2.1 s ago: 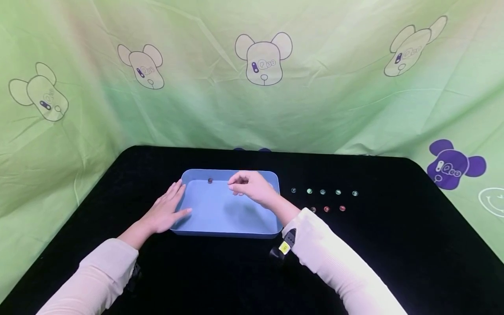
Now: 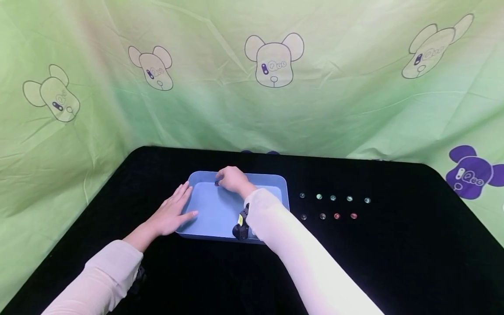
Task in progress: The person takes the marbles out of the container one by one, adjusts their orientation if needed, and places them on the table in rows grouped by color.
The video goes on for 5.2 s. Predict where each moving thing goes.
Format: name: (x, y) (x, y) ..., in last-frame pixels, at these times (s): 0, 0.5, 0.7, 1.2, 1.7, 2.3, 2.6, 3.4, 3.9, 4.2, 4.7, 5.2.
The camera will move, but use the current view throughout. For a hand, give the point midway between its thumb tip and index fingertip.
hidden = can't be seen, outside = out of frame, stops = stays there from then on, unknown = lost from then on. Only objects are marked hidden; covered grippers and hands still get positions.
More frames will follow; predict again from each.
dark red glass marble: (217, 183) (216, 182) (218, 182) (222, 183) (227, 183) (230, 188) (238, 193) (277, 202) (295, 209) (308, 214) (331, 222) (349, 224)
right hand: (231, 181) (230, 183) (233, 184) (236, 185) (240, 182) (243, 188) (252, 192) (291, 202) (310, 208) (322, 213) (346, 220) (363, 224)

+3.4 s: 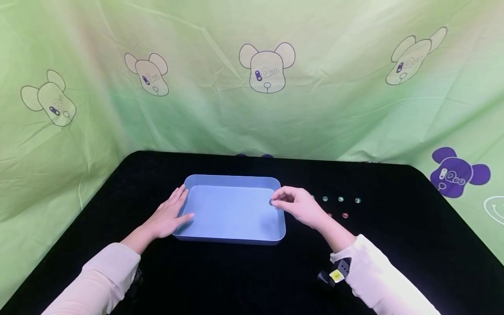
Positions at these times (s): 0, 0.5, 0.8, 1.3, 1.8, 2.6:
dark red glass marble: (272, 201) (289, 208) (301, 212) (323, 220) (340, 222) (359, 219)
right hand: (285, 202) (303, 207) (315, 212) (337, 219) (354, 222) (373, 218)

